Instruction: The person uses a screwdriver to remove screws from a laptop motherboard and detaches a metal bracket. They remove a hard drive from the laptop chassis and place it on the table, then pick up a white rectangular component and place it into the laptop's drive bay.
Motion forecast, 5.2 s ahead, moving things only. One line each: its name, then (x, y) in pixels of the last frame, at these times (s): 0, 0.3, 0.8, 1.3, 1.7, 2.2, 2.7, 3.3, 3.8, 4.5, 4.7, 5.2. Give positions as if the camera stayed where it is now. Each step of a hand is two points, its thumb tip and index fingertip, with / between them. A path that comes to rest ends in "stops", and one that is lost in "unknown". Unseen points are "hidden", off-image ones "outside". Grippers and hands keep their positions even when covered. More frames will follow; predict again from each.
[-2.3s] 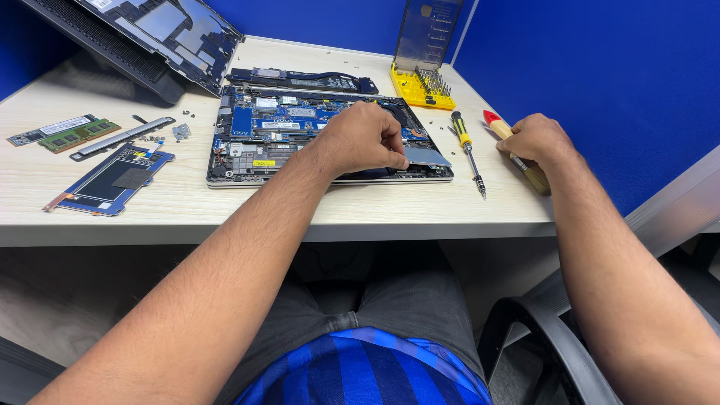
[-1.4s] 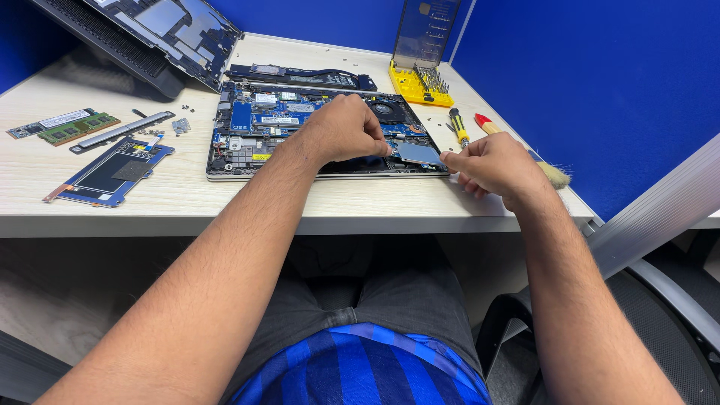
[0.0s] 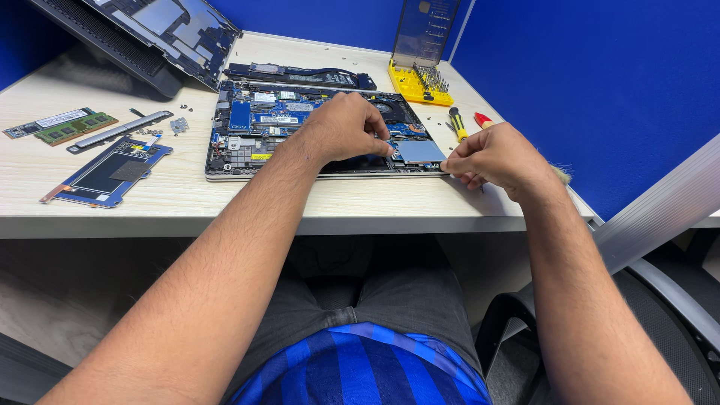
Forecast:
yellow and black screwdriver: (462, 136) (462, 136) (462, 136) (462, 136) (462, 136) (461, 144) (471, 134) (521, 67) (526, 71) (492, 73) (477, 82) (499, 96)
left hand: (391, 157)/(379, 141) (389, 160)/(379, 140) (389, 161)/(377, 142) (393, 155)/(390, 150) (391, 150)/(391, 145) (378, 150)/(395, 153) (366, 148)/(395, 148) (390, 146)/(391, 140) (391, 143)/(390, 137) (399, 147)/(392, 136) (403, 147)/(395, 136) (396, 121)/(387, 122)
right hand: (444, 167)/(448, 167) (448, 170)/(452, 163) (444, 164)/(443, 156) (441, 165)/(436, 158) (454, 151)/(453, 141) (453, 143)/(479, 144) (468, 135)/(482, 133) (516, 81)/(520, 75) (518, 80)/(523, 76) (480, 79)/(483, 80) (464, 88)/(466, 92) (484, 91)/(488, 95)

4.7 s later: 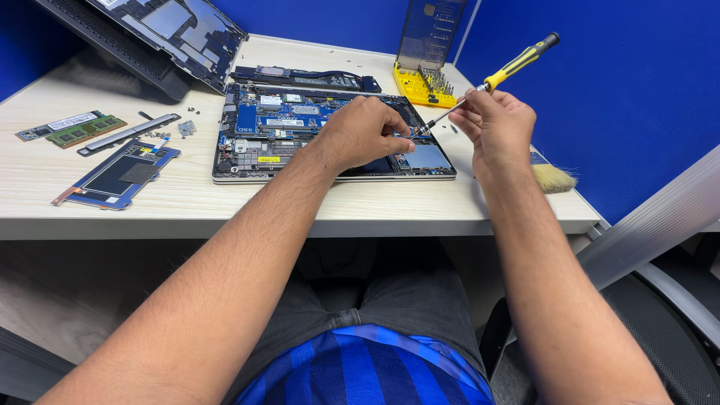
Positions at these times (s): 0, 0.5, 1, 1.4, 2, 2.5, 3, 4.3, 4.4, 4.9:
yellow and black screwdriver: (486, 87) (505, 100) (504, 107) (494, 108) (494, 108) (494, 111) (494, 110) (474, 72) (458, 68) (438, 70)
left hand: (409, 150)/(401, 139) (402, 123)/(393, 125) (397, 101)/(392, 107) (398, 96)/(399, 92) (389, 95)/(397, 89) (389, 108)/(398, 106) (387, 106)/(392, 107) (405, 130)/(408, 124) (408, 131)/(411, 126) (410, 136)/(409, 132)
right hand: (470, 91)/(472, 95) (490, 94)/(495, 98) (497, 93)/(501, 99) (483, 97)/(496, 98) (481, 97)/(491, 98) (477, 101)/(486, 102) (479, 97)/(487, 102) (452, 73)/(467, 58) (439, 71)/(452, 55) (422, 74)/(436, 59)

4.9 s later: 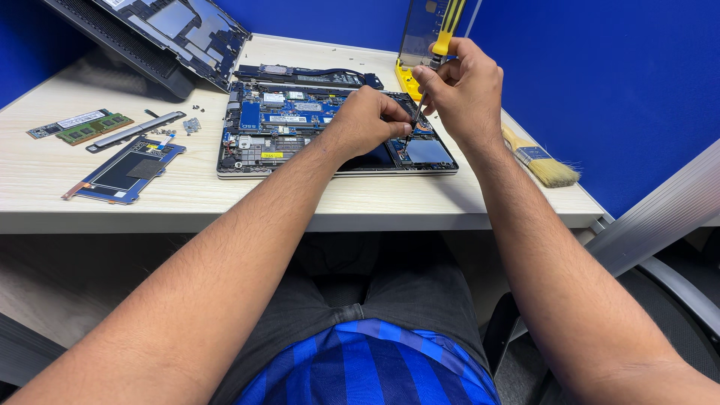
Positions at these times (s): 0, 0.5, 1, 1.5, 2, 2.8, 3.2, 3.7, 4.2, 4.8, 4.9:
yellow and black screwdriver: (435, 63) (432, 63) (436, 68) (429, 64) (422, 61) (426, 62) (422, 61) (421, 54) (415, 59) stops
right hand: (420, 68)/(433, 52) (416, 71)/(432, 61) (435, 33)/(431, 14) (420, 33)/(445, 29) (428, 17)/(428, 4) outside outside (433, 2)/outside (417, 17)/outside (422, 25)/outside (442, 26)/outside

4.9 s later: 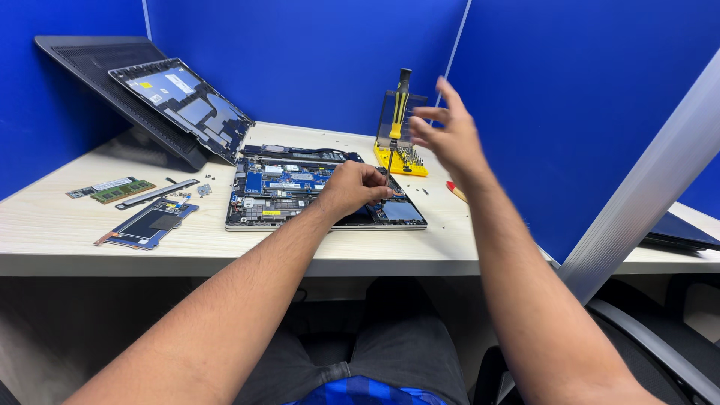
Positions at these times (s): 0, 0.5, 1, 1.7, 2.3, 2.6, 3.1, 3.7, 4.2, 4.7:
yellow and black screwdriver: (394, 139) (402, 141) (398, 129) (477, 154) (524, 170) (530, 170) (519, 170) (507, 161) (471, 151) (441, 140)
left hand: (391, 193)/(384, 191) (395, 195)/(387, 193) (394, 184)/(389, 184) (442, 205)/(442, 199) (484, 217)/(488, 209) (485, 217)/(493, 206) (476, 215)/(482, 207) (442, 196)/(444, 185) (402, 194)/(402, 182) (368, 186)/(368, 176)
right hand: (415, 118)/(441, 79) (455, 231)/(449, 219) (440, 191)/(439, 183) (467, 158)/(470, 146) (519, 169)/(521, 167) (524, 170)/(527, 166) (513, 169)/(516, 167) (508, 154)/(505, 156) (472, 143)/(467, 148) (440, 134)/(435, 139)

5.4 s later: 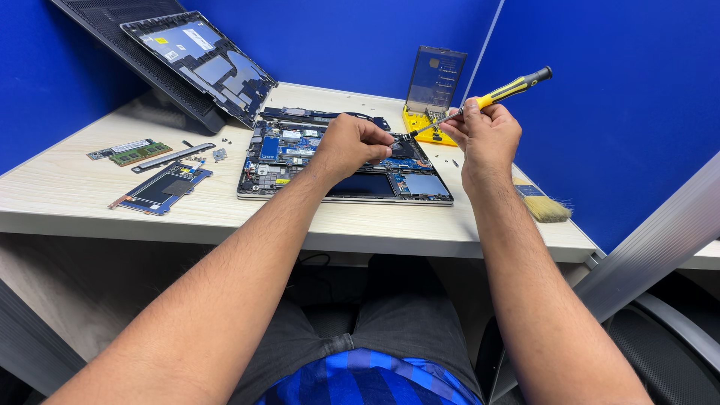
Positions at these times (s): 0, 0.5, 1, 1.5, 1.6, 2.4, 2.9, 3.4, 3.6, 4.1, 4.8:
yellow and black screwdriver: (471, 107) (480, 125) (474, 138) (474, 138) (473, 138) (466, 132) (470, 133) stops
right hand: (473, 98)/(466, 105) (486, 118)/(485, 120) (480, 131)/(479, 132) (478, 133)/(478, 131) (478, 132)/(477, 131) (456, 126)/(466, 128) (462, 126)/(471, 128) (471, 127)/(477, 129) (474, 128)/(478, 131) (473, 129)/(477, 133) (465, 130)/(474, 124)

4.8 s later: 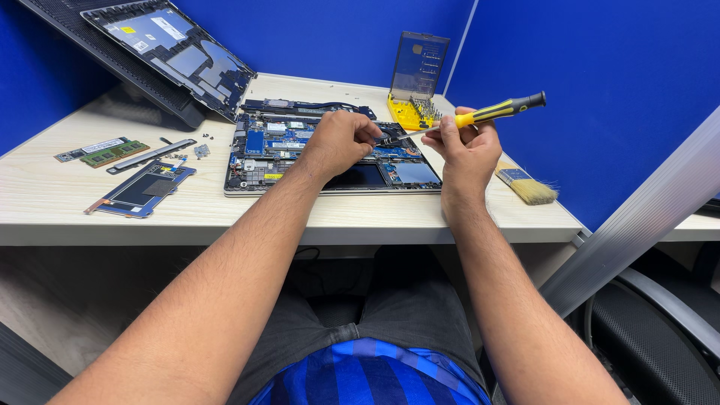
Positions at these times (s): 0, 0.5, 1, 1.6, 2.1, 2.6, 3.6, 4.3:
yellow and black screwdriver: (456, 123) (456, 123) (460, 121) (472, 101) (429, 78) (420, 85) (418, 86) (414, 91)
left hand: (368, 147)/(376, 138) (368, 146)/(377, 138) (371, 141)/(376, 130) (372, 146)/(378, 133) (405, 145)/(404, 136) (403, 149)/(401, 142) stops
right hand: (449, 117)/(458, 111) (450, 118)/(461, 106) (452, 110)/(463, 117) (460, 92)/(473, 92) (417, 79)/(425, 73) (410, 83)/(418, 77) (405, 86)/(414, 80) (400, 108)/(403, 99)

